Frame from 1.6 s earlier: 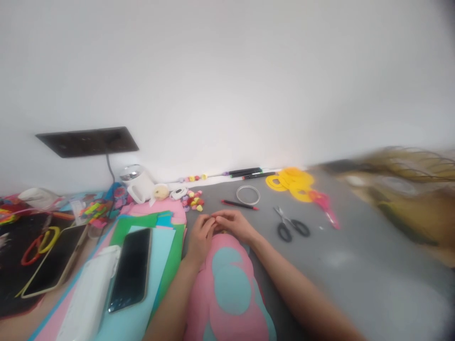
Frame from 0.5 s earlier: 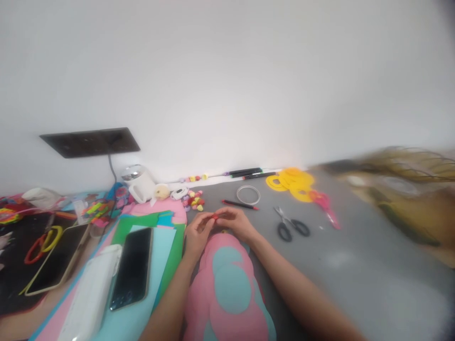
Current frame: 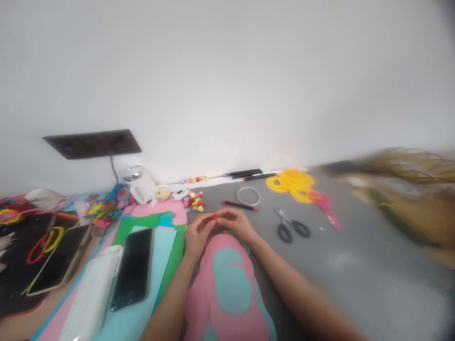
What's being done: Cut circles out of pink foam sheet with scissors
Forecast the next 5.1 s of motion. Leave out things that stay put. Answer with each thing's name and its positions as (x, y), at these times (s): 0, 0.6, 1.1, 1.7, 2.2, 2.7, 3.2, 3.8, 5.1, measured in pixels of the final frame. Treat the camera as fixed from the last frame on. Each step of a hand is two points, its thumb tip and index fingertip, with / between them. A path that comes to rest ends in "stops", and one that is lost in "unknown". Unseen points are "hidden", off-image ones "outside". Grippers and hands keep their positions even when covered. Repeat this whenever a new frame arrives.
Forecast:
small red paper piece: (215, 217) (216, 219) (217, 222) (214, 218) (227, 205) (228, 204) (222, 211) (218, 213) hidden
pile of colorful small paper pieces: (195, 201) (195, 201) (195, 201) (195, 201) (195, 201) (195, 201) (195, 201) (195, 201) (199, 186)
left hand: (213, 221)/(213, 217) (216, 225)/(214, 223) (219, 228)/(217, 224) (214, 223)/(215, 221) (186, 214)/(194, 205) (183, 212)/(190, 205) (186, 212)/(191, 210) (191, 215)/(193, 212) (203, 196)/(197, 183)
right hand: (217, 221)/(216, 217) (217, 221)/(216, 218) (216, 223)/(216, 221) (217, 220)/(214, 218) (231, 203)/(227, 204) (232, 202)/(228, 203) (222, 212)/(221, 208) (218, 215)/(217, 211) unknown

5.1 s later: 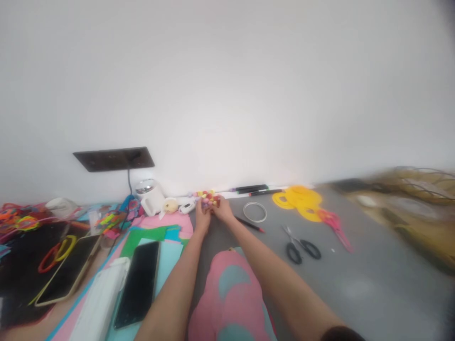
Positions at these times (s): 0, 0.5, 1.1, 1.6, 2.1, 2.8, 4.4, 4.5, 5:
small yellow paper piece: (232, 254) (232, 254) (232, 254) (232, 254) (232, 254) (232, 254) (274, 254) (284, 259) (272, 259)
stack of pink and blue circles: (230, 298) (230, 298) (235, 340) (234, 340) outside outside (233, 337) (227, 310) (224, 273)
left hand: (211, 210)/(205, 197) (219, 219)/(218, 203) (220, 263)/(216, 250) (212, 325)/(206, 267) outside/(219, 277) outside/(239, 304) (230, 332)/(225, 314) (225, 301)/(220, 288) (217, 263)/(207, 240)

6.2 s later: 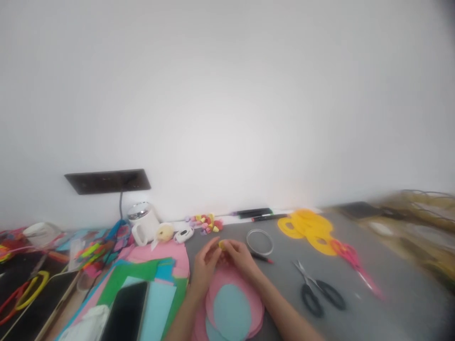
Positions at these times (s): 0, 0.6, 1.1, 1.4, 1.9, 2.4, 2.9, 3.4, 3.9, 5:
left hand: (219, 249)/(219, 239) (220, 254)/(220, 246) (220, 253)/(220, 247) (220, 253)/(219, 246) (220, 252)/(220, 243) (221, 252)/(220, 243) (224, 255)/(222, 247) stops
right hand: (223, 240)/(222, 254) (223, 248)/(216, 251) (223, 247)/(217, 247) (224, 250)/(224, 248) (226, 246)/(225, 246) (227, 248)/(224, 249) (227, 250)/(224, 253) (228, 251)/(225, 254) (229, 252)/(227, 257) (225, 253)/(227, 259)

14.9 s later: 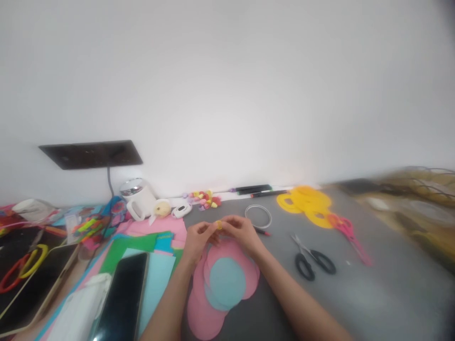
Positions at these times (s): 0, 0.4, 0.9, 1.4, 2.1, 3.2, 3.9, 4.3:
small yellow paper piece: (220, 224) (220, 223) (221, 190) hidden hidden hidden hidden hidden
small purple paper piece: (232, 189) (232, 189) (232, 190) (231, 190) (219, 206) (211, 221) (225, 194) hidden
left hand: (218, 224)/(219, 231) (218, 226)/(218, 228) (212, 221)/(212, 222) (213, 221)/(213, 222) (207, 218)/(210, 213) (210, 221)/(215, 221) (209, 220)/(207, 214) (199, 217)/(198, 215)
right hand: (222, 223)/(221, 225) (225, 222)/(222, 223) (219, 188)/(221, 184) (231, 192)/(233, 187) (227, 212)/(223, 214) (217, 224)/(215, 222) (225, 195)/(225, 192) (206, 205)/(203, 205)

